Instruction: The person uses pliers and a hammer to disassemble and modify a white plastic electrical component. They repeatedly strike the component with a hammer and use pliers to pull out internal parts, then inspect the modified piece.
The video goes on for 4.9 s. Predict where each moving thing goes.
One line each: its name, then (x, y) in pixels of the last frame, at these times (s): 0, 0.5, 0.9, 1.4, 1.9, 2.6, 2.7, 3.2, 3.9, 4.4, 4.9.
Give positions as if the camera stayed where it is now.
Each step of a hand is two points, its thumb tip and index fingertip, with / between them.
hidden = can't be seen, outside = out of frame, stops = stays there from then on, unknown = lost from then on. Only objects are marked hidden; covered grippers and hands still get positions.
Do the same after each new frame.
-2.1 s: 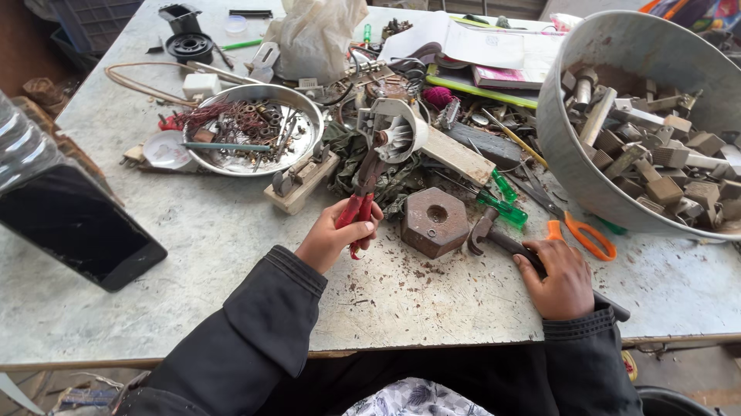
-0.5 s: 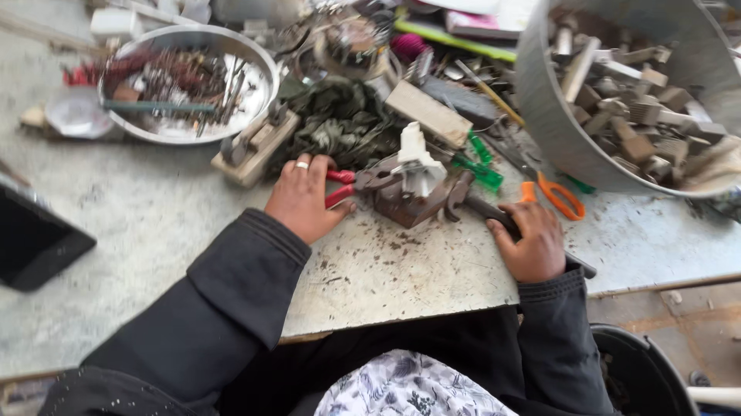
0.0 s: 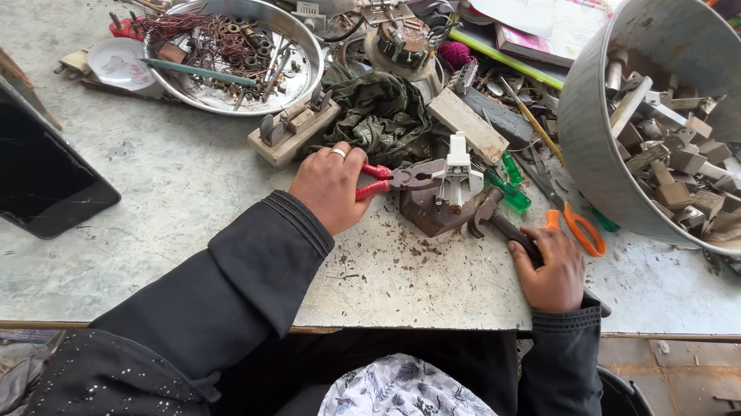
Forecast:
white plastic electrical component: (459, 174) (458, 175) (453, 177) (458, 174) (457, 172) (452, 168) (452, 168) (453, 175) (452, 174) (452, 180) (475, 183)
claw hammer with black handle: (509, 231) (484, 221) (484, 221) (484, 221) (513, 224) (534, 232) (576, 234) (569, 218) (488, 227) (506, 217) (536, 221)
left hand: (371, 193)/(357, 164) (366, 197)/(357, 164) (373, 199)/(362, 160) (383, 195)/(367, 169) (374, 192)/(365, 173) (372, 194)/(363, 173) (372, 193)/(363, 172) (369, 194)/(357, 177) (362, 195)/(356, 175) (367, 203)/(359, 173) (377, 199)/(373, 158)
right hand: (511, 244)/(525, 229) (526, 224)/(536, 205) (472, 180)/(465, 161) (478, 184)/(469, 159) (519, 237)/(529, 219) (537, 269)/(546, 231) (580, 282)/(601, 239) (577, 270)/(592, 227) (526, 254)/(528, 230) (515, 248)/(522, 215) (465, 225)/(461, 212)

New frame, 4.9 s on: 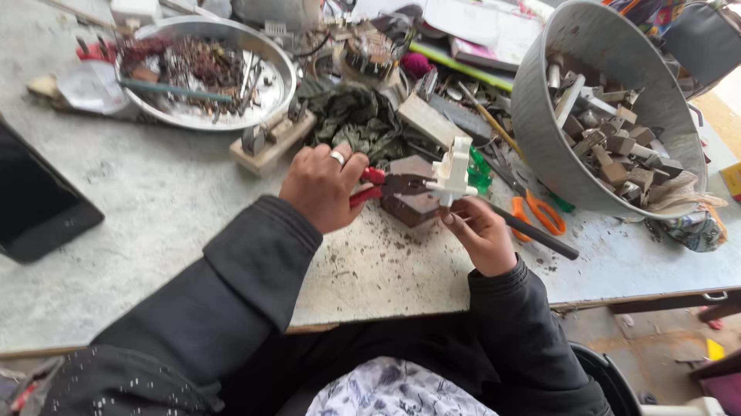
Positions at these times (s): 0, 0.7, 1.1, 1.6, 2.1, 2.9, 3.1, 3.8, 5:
red-handled pliers: (382, 185) (367, 154) (364, 152) (365, 155) (364, 158) (364, 157) (365, 155) (364, 156) (369, 180)
white plastic electrical component: (454, 176) (444, 130) (438, 131) (438, 134) (436, 137) (438, 133) (437, 133) (436, 133) (431, 163)
left hand: (367, 198)/(362, 160) (353, 169)/(351, 131) (350, 164)/(349, 129) (354, 168)/(354, 133) (353, 172)/(355, 138) (354, 168)/(354, 136) (354, 166)/(354, 134) (353, 170)/(354, 137) (378, 189)/(377, 167)
right hand: (448, 215)/(444, 205) (453, 175)/(434, 162) (456, 164)/(427, 171) (460, 174)/(432, 177) (449, 177)/(433, 173) (458, 177)/(430, 178) (456, 174)/(431, 174) (456, 176)/(439, 175) (447, 180)/(443, 156)

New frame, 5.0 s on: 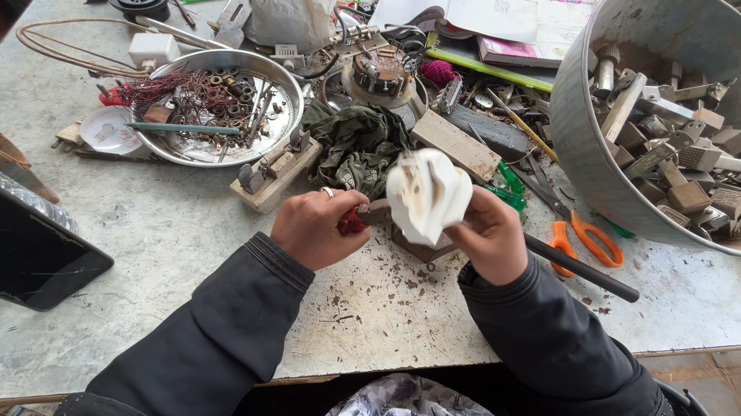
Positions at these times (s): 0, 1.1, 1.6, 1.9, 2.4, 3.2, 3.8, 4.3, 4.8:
red-handled pliers: (357, 217) (370, 224) (373, 225) (374, 226) (373, 225) (374, 228) (372, 224) (374, 230) (377, 231)
white plastic electrical component: (426, 196) (410, 155) (421, 161) (421, 164) (413, 155) (421, 156) (406, 149) (421, 160) (430, 167)
left hand: (367, 226)/(365, 202) (386, 239)/(372, 227) (387, 240)/(371, 229) (387, 241)/(371, 230) (389, 242)/(377, 230) (388, 244)/(374, 230) (384, 242)/(372, 209) (385, 247)/(371, 233) (388, 247)/(369, 238)
right hand: (444, 219)/(441, 188) (475, 188)/(477, 178) (463, 195)/(471, 192) (462, 197)/(469, 185) (443, 200)/(466, 178) (457, 192)/(465, 182) (438, 195)/(457, 176) (456, 200)/(470, 189) (458, 202)/(467, 195)

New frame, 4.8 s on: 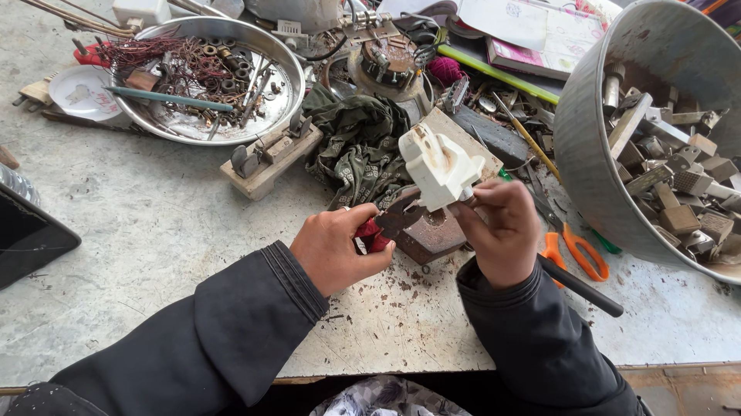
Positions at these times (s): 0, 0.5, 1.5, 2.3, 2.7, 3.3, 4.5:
red-handled pliers: (380, 229) (377, 233) (356, 222) (366, 238) (363, 237) (358, 243) (359, 216)
white plastic electrical component: (440, 168) (437, 173) (435, 194) (438, 263) (434, 262) (428, 269) (385, 130)
claw hammer with black handle: (546, 266) (546, 266) (546, 266) (507, 249) (625, 191) (522, 198) (594, 307)
left hand: (390, 247)/(370, 235) (390, 251)/(376, 237) (381, 233)/(370, 220) (364, 243)/(359, 226) (368, 257)/(363, 217) (388, 272)/(353, 228) (351, 190)/(367, 234)
right hand: (463, 206)/(474, 200) (482, 203)/(457, 195) (486, 182)/(482, 165) (524, 271)/(529, 244) (625, 261)/(626, 221) (549, 240)/(560, 238) (488, 273)/(485, 259)

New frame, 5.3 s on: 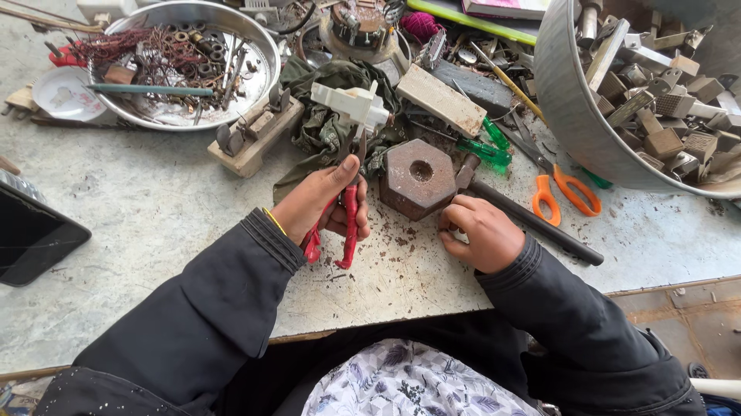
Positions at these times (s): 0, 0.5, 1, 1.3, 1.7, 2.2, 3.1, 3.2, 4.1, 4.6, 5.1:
red-handled pliers: (346, 185) (353, 185) (357, 190) (361, 194) (368, 205) (365, 212) (372, 225) (372, 223) (371, 218) (365, 214) (361, 210)
white plastic electrical component: (353, 106) (365, 107) (372, 117) (376, 122) (391, 135) (391, 137) (404, 146) (409, 148) (407, 145) (398, 144) (392, 140)
left hand: (348, 159)/(358, 199) (350, 157)/(361, 200) (355, 165)/(361, 208) (363, 173)/(366, 211) (376, 192)/(374, 223) (376, 196)/(375, 230) (395, 239)/(388, 230) (398, 241)/(395, 234) (394, 229)/(393, 200) (390, 227)/(381, 198) (384, 224)/(377, 194)
right hand: (445, 236)/(448, 225) (436, 162)/(424, 150) (452, 172)/(423, 164) (440, 164)/(435, 147) (423, 162)/(435, 146) (425, 171)/(440, 146) (437, 156)/(430, 122) (428, 165)/(423, 121) (419, 180)/(427, 122) (406, 187)/(388, 173) (450, 149)/(442, 155)

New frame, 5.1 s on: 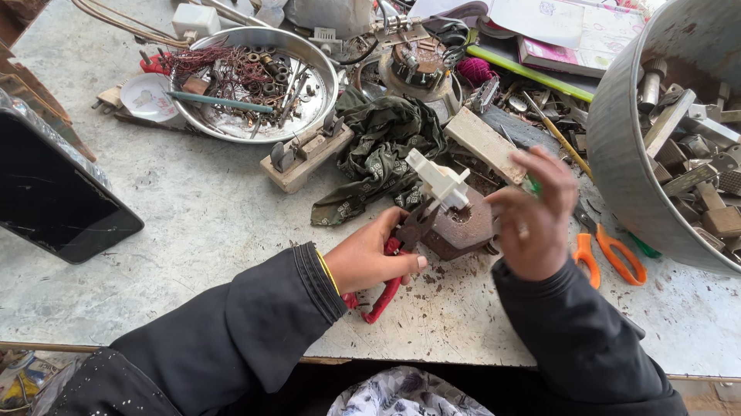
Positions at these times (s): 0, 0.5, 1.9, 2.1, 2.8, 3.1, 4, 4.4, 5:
red-handled pliers: (399, 246) (400, 245) (436, 221) (423, 216) (389, 187) (389, 183) (386, 180) (386, 179) (383, 172)
white plastic electrical component: (440, 181) (445, 177) (518, 181) (508, 182) (457, 169) (459, 168) (449, 164) (447, 164) (446, 176)
claw hammer with black handle: (633, 328) (633, 328) (633, 328) (633, 328) (633, 328) (633, 328) (532, 250) (595, 257) (489, 234)
left hand: (422, 265)/(417, 231) (427, 255)/(426, 231) (441, 265)/(430, 218) (430, 240)/(418, 201) (357, 196)/(367, 171) (362, 184)/(369, 160) (352, 176)/(361, 169) (357, 176)/(362, 167) (352, 171)/(363, 157)
right hand: (500, 200)/(490, 205) (567, 168)/(560, 166) (483, 210)/(524, 169) (469, 218)/(517, 165) (520, 200)/(511, 158) (520, 217)/(523, 192) (551, 260)/(561, 234) (580, 238)/(605, 190) (518, 233)/(507, 196)

